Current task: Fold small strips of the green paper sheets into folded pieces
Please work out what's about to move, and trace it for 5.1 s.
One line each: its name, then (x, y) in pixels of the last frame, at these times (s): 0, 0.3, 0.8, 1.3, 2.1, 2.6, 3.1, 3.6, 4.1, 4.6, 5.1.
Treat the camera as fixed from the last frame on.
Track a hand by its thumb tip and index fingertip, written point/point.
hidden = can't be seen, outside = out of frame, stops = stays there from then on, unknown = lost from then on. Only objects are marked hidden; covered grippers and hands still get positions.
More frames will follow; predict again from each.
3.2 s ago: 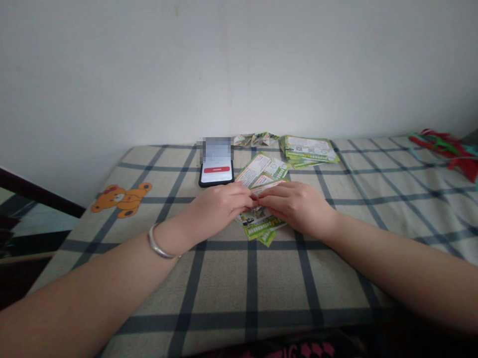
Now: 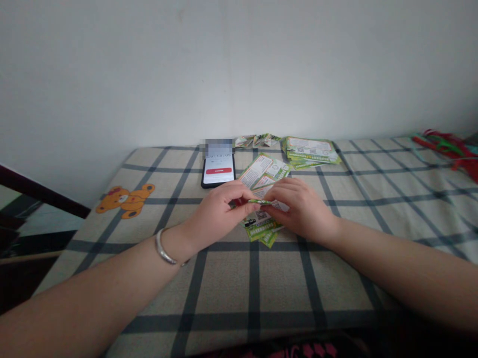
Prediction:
left hand: (257, 204)/(255, 208) (259, 207)/(256, 210) (255, 203)/(253, 206) (259, 208)/(255, 204) (261, 208)/(249, 211) (255, 206)/(251, 211) (259, 210)/(254, 212) (256, 208)/(256, 211) (252, 204)/(252, 204) (250, 204)/(251, 204) (245, 200)/(250, 196)
right hand: (264, 206)/(267, 207) (266, 209)/(266, 211) (263, 209)/(265, 209) (265, 208)/(266, 211) (264, 206)/(266, 210) (266, 209)/(264, 209) (265, 210)/(264, 211) (267, 210)/(264, 213) (270, 208)/(268, 209) (267, 208)/(267, 209) (275, 199)/(277, 195)

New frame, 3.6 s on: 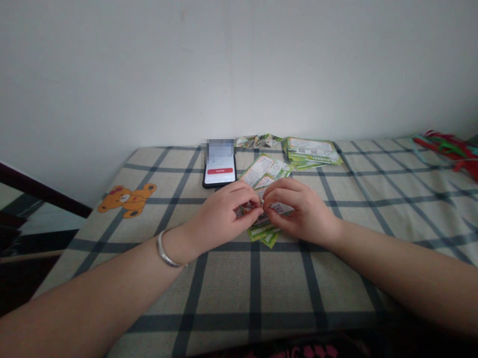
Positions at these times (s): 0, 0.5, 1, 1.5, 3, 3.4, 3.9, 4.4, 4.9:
small folded green paper piece: (261, 201) (262, 200) (261, 198) (262, 195) (267, 202) stops
left hand: (258, 208)/(258, 211) (254, 204)/(254, 204) (252, 204)/(253, 205) (247, 200)/(252, 196) (259, 208)/(262, 210) (262, 208)/(263, 211) (259, 207)/(260, 208) (252, 205)/(257, 207) (256, 210)/(257, 208)
right hand: (269, 210)/(266, 213) (272, 208)/(270, 210) (270, 208)/(269, 210) (277, 199)/(279, 196) (275, 206)/(271, 205) (274, 205)/(273, 207) (278, 208)/(279, 207) (282, 212)/(284, 211) (277, 210)/(279, 210)

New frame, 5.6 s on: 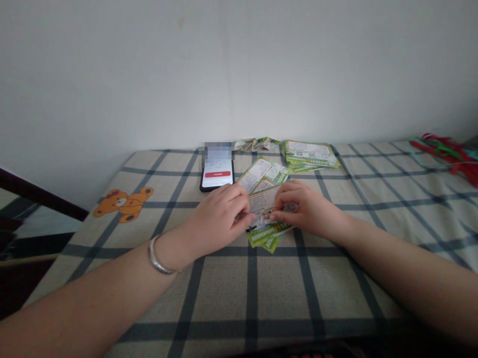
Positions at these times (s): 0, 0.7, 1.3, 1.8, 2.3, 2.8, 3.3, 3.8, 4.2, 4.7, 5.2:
left hand: (252, 215)/(245, 216) (258, 224)/(247, 219) (254, 213)/(245, 216) (253, 212)/(242, 214) (253, 213)/(241, 213) (253, 214)/(245, 210) (252, 216)/(252, 216) (253, 221)/(252, 221) (246, 222)/(250, 220) (232, 217)/(240, 219) unknown
right hand: (268, 216)/(279, 217) (270, 222)/(272, 221) (266, 215)/(271, 215) (263, 210)/(272, 213) (263, 210)/(273, 212) (263, 211)/(271, 207) (269, 215)/(263, 219) (267, 220)/(267, 225) (273, 218)/(266, 224) (282, 214)/(276, 221) (286, 209)/(275, 218)

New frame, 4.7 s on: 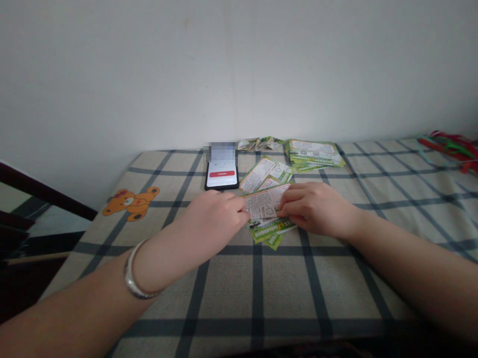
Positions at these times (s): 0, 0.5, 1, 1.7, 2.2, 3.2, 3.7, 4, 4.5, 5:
small folded green paper piece: (264, 213) (263, 212) (263, 211) (262, 211) (264, 215) (263, 206) (265, 197) (268, 192) (274, 179) (271, 167)
right hand: (287, 213)/(282, 221) (292, 209)/(280, 218) (289, 207)/(281, 215) (276, 217)/(276, 218) (265, 220)/(266, 216) (277, 207)/(283, 208) (282, 197)/(284, 199) (286, 197)/(277, 190) (292, 183)/(289, 184) (289, 173)/(287, 176)

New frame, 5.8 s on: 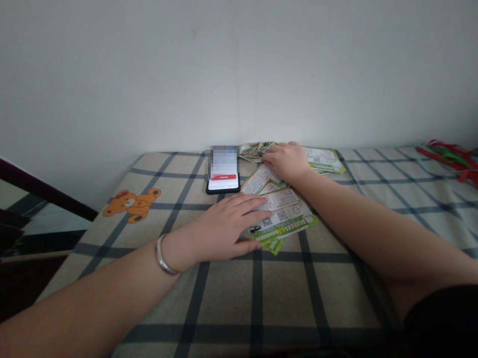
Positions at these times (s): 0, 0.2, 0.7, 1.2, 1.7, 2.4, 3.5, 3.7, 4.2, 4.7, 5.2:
green printed paper sheet: (281, 212) (281, 212) (281, 212) (281, 217) (287, 220) (283, 216) (288, 208) (287, 207) (287, 211) (287, 212) (289, 215)
left hand: (259, 246)/(271, 215) (260, 244)/(271, 213) (254, 240)/(270, 213) (251, 242)/(270, 216) (263, 246)/(273, 217) (270, 246)/(268, 208) (268, 234)/(276, 222) (273, 231)/(272, 228) (270, 229)/(269, 228) (264, 223)/(266, 218) (258, 219)/(265, 205)
right hand: (267, 159)/(267, 164) (267, 158)/(267, 161) (284, 199)/(275, 188) (308, 229)/(284, 206) (311, 227)/(285, 210) (300, 217)/(284, 211) (300, 230)/(294, 233) (292, 236)/(289, 238) (303, 239)/(293, 239) (304, 236)/(293, 238) (300, 229)/(301, 232)

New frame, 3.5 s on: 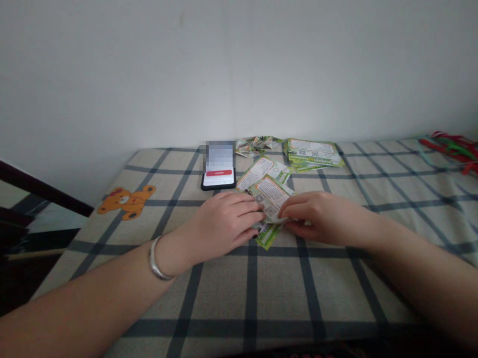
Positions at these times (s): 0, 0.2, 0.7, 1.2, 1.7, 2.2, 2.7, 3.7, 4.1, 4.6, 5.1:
green printed paper sheet: (272, 202) (271, 201) (272, 207) (274, 208) (275, 211) (282, 224) (281, 221) (278, 219) (278, 217) (275, 234) (275, 233)
left hand: (257, 230)/(265, 217) (261, 227)/(261, 224) (258, 225)/(258, 224) (252, 219)/(256, 213) (247, 214)/(255, 200) (249, 220)/(260, 214) (244, 218)/(262, 199) (246, 220)/(260, 214) (247, 218)/(260, 213) (257, 226)/(253, 209) (255, 226)/(247, 216)
right hand: (290, 225)/(284, 229) (281, 232)/(278, 234) (293, 235)/(282, 234) (294, 232)/(282, 234) (290, 225)/(291, 228) (289, 229)/(294, 235) (283, 213)/(283, 216) (277, 203)/(280, 203) (274, 207)/(281, 200) (268, 220)/(274, 212) (273, 217)/(273, 211)

